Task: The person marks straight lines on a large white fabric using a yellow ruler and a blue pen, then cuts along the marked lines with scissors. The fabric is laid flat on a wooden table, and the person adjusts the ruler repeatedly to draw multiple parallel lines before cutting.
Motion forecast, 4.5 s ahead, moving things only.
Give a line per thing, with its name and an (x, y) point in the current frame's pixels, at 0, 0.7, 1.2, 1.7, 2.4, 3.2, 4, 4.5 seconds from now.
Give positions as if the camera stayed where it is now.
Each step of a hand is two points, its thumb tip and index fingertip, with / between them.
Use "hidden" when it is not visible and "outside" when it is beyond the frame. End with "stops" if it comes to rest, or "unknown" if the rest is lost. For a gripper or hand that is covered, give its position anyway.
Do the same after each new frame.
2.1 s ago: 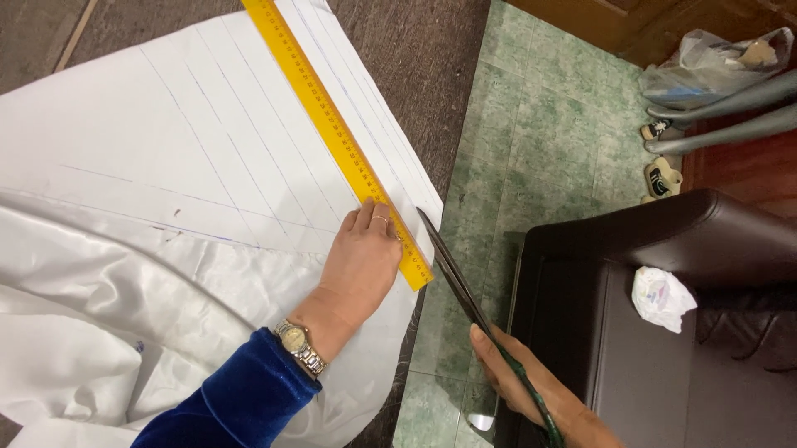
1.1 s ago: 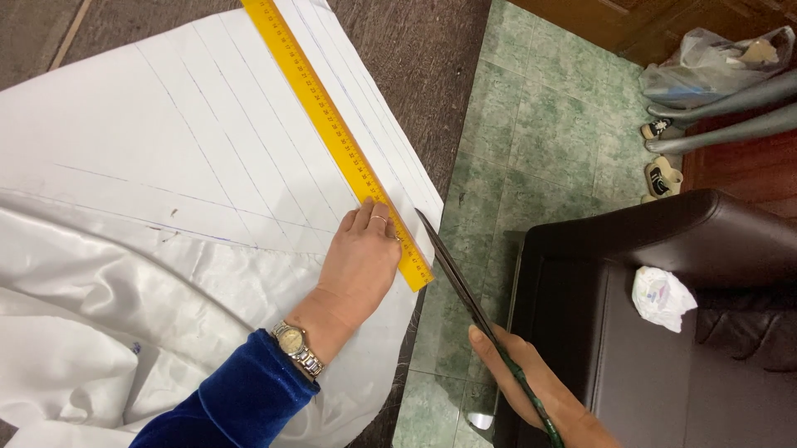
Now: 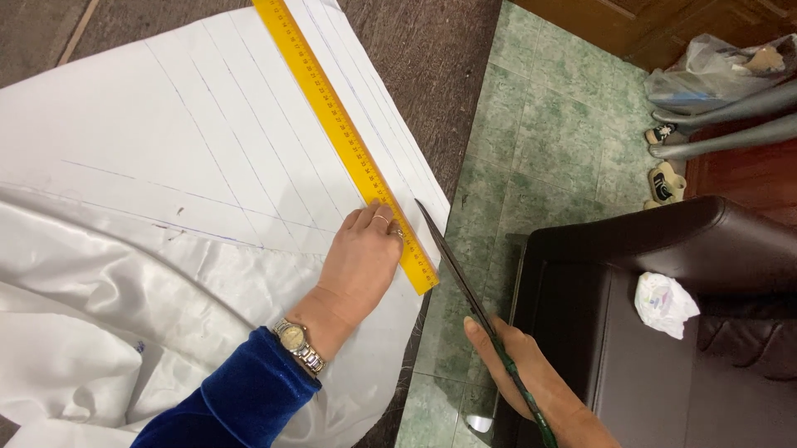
green-handled tailor scissors: (478, 314) (470, 302) (471, 300) (468, 292) (463, 281) (455, 271) (447, 258) (445, 257)
left hand: (389, 240)/(390, 231) (392, 238)/(371, 185) (393, 237)/(372, 187) (391, 238)/(372, 192) (393, 235)/(373, 193) (378, 214)/(372, 182) (382, 215)/(370, 191) (384, 217)/(369, 196)
right hand: (467, 320)/(476, 352) (462, 307)/(452, 324) (486, 298)/(464, 304) (508, 302)/(463, 296) (446, 285)/(447, 314) (437, 266)/(440, 283) (429, 254)/(438, 296) (426, 251)/(452, 260)

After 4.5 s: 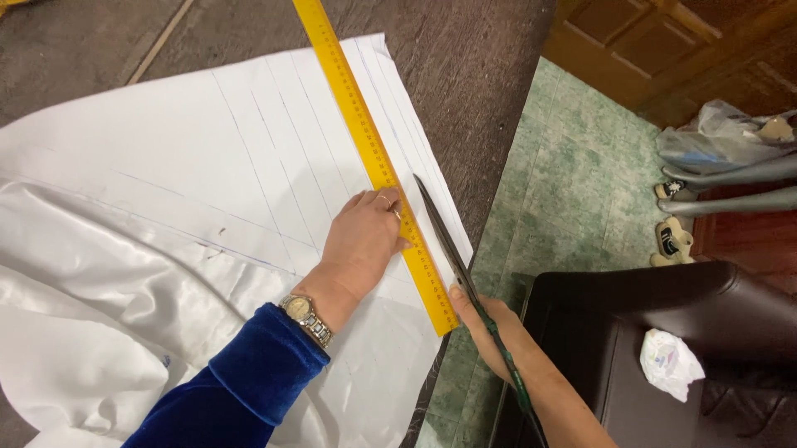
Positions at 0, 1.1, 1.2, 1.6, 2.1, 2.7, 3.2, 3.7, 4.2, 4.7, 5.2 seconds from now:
green-handled tailor scissors: (468, 289) (464, 272) (463, 273) (460, 267) (457, 258) (451, 244) (450, 241) (450, 232) (444, 224) (443, 220) (439, 214)
left hand: (410, 243)/(397, 221) (396, 221)/(385, 166) (395, 222)/(388, 166) (396, 213)/(383, 157) (396, 209)/(383, 161) (393, 198)/(383, 167) (388, 192)/(383, 166) (386, 189)/(376, 142) (383, 186)/(372, 142) (371, 175)/(369, 140) (366, 169)/(371, 141)
right hand: (454, 282)/(472, 292) (446, 269)/(446, 292) (449, 268)/(459, 281) (443, 260)/(454, 308) (436, 253)/(440, 293) (434, 240)/(459, 289) (432, 237)/(436, 283) (432, 229)/(462, 276) (426, 225)/(454, 264) (426, 223)/(445, 261) (416, 210)/(449, 256)

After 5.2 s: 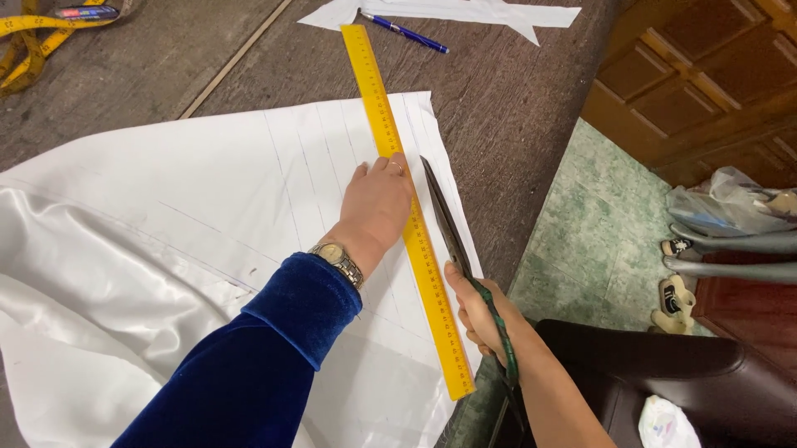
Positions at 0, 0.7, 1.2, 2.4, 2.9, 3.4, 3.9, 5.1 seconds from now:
green-handled tailor scissors: (463, 268) (460, 251) (458, 253) (451, 226) (445, 223) (440, 209) (437, 202) (542, 229)
left hand: (393, 209)/(401, 182) (406, 212)/(399, 169) (404, 213)/(399, 168) (404, 215)/(400, 170) (402, 213)/(400, 170) (402, 211)/(400, 168) (401, 209)/(400, 168) (411, 216)/(397, 154)
right hand: (441, 261)/(469, 311) (441, 247)/(456, 291) (436, 246)/(461, 292) (431, 222)/(455, 263) (425, 217)/(436, 262) (422, 207)/(445, 250) (415, 197)/(441, 242) (523, 231)/(554, 267)

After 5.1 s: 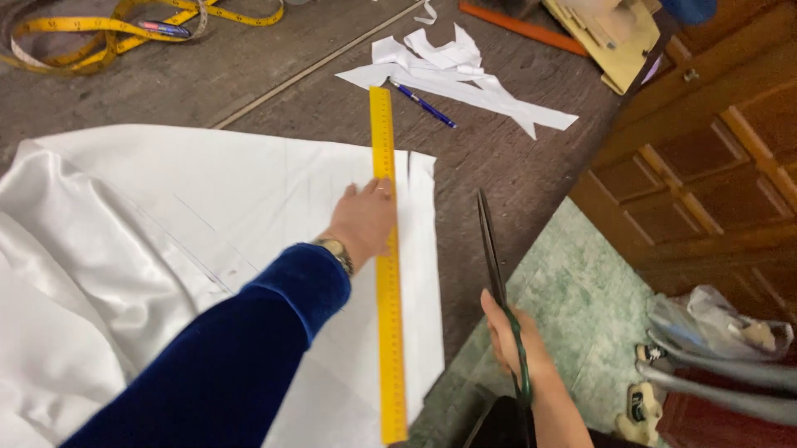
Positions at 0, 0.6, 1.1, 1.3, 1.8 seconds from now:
green-handled tailor scissors: (499, 291) (570, 245) (540, 138) (542, 108) (540, 36)
narrow white fabric strip: (425, 274) (425, 274) (423, 198) (428, 196) outside
left hand: (389, 253)/(389, 196) (370, 261)/(382, 197) (417, 226)/(414, 217) (424, 220)/(419, 215) outside
right hand: (483, 289)/(503, 328) (555, 255)/(571, 270) (532, 154)/(536, 158) (536, 120)/(545, 125) (533, 52)/(538, 48)

